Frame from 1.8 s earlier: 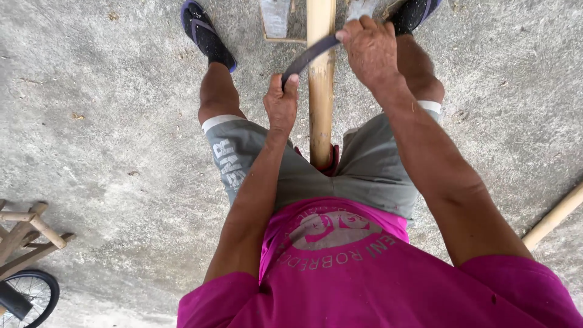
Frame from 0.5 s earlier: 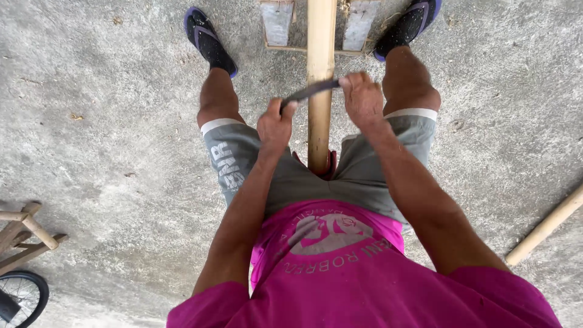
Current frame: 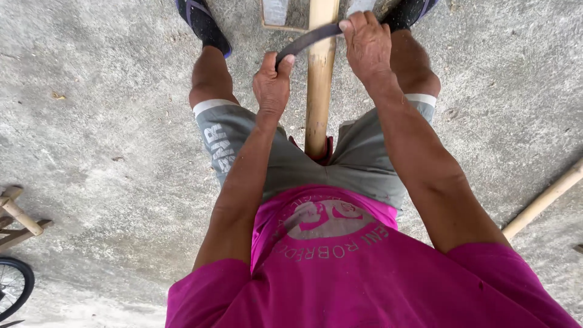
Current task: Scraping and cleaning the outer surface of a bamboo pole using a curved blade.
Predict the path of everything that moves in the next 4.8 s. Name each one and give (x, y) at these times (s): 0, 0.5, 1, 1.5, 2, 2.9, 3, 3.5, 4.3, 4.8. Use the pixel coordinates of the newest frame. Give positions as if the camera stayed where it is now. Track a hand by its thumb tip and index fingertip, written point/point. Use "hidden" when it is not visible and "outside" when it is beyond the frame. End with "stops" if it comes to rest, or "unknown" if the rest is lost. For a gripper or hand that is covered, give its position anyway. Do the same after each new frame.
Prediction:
curved steel blade: (307, 39) (309, 47) (308, 56) (306, 40) (314, 72) (247, 52) (247, 58) (270, 49) (292, 44) (295, 42)
bamboo pole: (320, 68) (320, 68) (320, 68) (320, 68) (320, 68) (316, 81) (315, 84) (308, 74) stops
left hand: (294, 68)/(285, 73) (295, 73)/(285, 78) (294, 73)/(288, 80) (299, 67)/(294, 77) (291, 86)/(286, 93) (246, 92)/(245, 99) (247, 94)/(246, 100) (264, 80)/(264, 89) (283, 60)/(282, 67) (288, 59)/(289, 63)
right hand: (343, 32)/(352, 35) (341, 32)/(351, 36) (339, 37)/(352, 40) (337, 32)/(353, 37) (349, 51)/(357, 60) (309, 74)/(332, 49) (310, 83)/(332, 57) (317, 81)/(335, 57) (320, 23)/(331, 15) (319, 29)/(333, 25)

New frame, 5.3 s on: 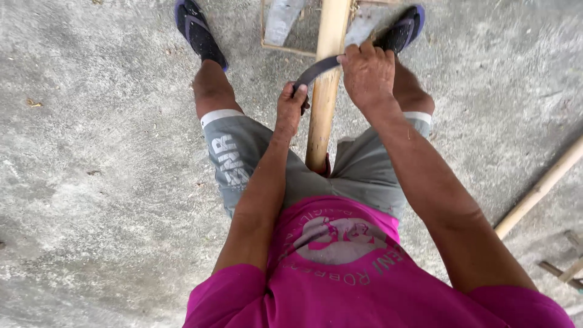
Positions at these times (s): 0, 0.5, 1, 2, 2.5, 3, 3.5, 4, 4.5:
curved steel blade: (317, 68) (315, 65) (312, 62) (314, 61) (314, 89) (289, 67) (289, 79) (274, 98) (252, 80)
bamboo pole: (326, 82) (326, 82) (326, 82) (326, 82) (326, 82) (332, 97) (327, 108) (308, 86) (312, 84)
left hand: (303, 78)/(304, 83) (302, 80)/(301, 86) (299, 85)/(298, 90) (296, 90)/(291, 97) (293, 101)/(285, 103) (278, 94)/(280, 107) (280, 106)/(278, 111) (263, 127)/(259, 126) (251, 118)/(249, 120)
right hand: (341, 52)/(351, 53) (345, 53)/(353, 48) (343, 53)/(354, 56) (342, 51)/(350, 56) (355, 74)/(352, 71) (324, 82)/(352, 65) (314, 125)/(334, 109) (292, 141)/(316, 125) (294, 144)/(316, 128)

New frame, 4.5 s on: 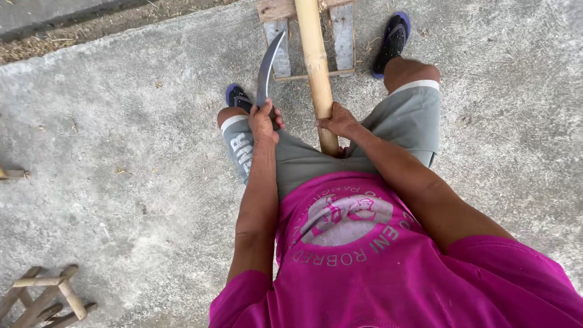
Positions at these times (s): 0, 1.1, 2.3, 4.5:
curved steel blade: (266, 68) (273, 56) (270, 66) (293, 39)
bamboo pole: (317, 69) (321, 89) (317, 64) (323, 97)
left hand: (271, 101)/(270, 106) (276, 83)/(277, 91) (274, 92)/(274, 97) (287, 51)/(285, 53)
right hand: (315, 125)/(332, 111) (315, 113)/(318, 109) (312, 123)/(337, 111) (328, 26)/(332, 26)

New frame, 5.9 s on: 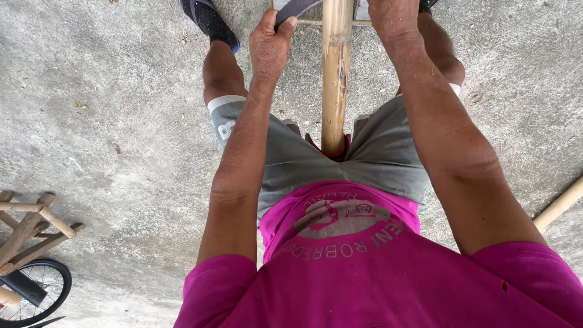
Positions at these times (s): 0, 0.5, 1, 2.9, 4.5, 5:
curved steel blade: (299, 5) outside outside (315, 7) outside outside
left hand: (295, 19)/(291, 14) (298, 23)/(290, 26) outside (294, 23)/(285, 28) outside outside

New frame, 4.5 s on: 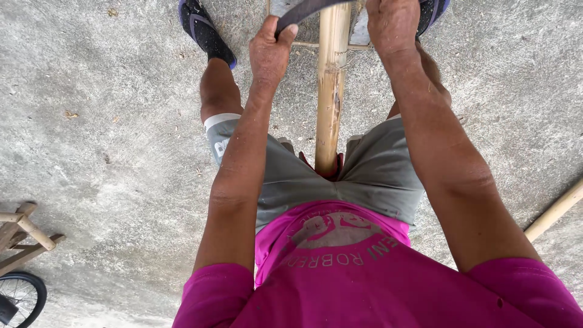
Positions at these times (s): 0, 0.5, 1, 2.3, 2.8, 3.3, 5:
curved steel blade: (308, 6) outside outside (321, 59) outside outside (300, 18)
left hand: (295, 26)/(290, 26) outside/(287, 2) (301, 3)/outside (298, 77)/(286, 78) outside/(289, 12) (295, 23)/(294, 32) (293, 35)/(290, 31)

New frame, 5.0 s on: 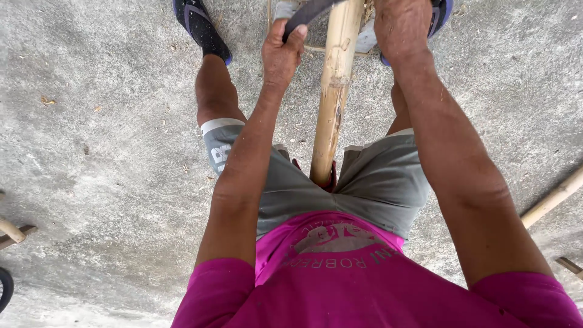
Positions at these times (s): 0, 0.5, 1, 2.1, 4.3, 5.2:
curved steel blade: (312, 9) (288, 6) (299, 13) (327, 17) (309, 40) (327, 64)
left hand: (305, 24)/(301, 20) (301, 13)/(300, 11) (301, 23)/(299, 16) (304, 39)/(300, 37) (302, 54)/(298, 55) (301, 77)/(295, 76)

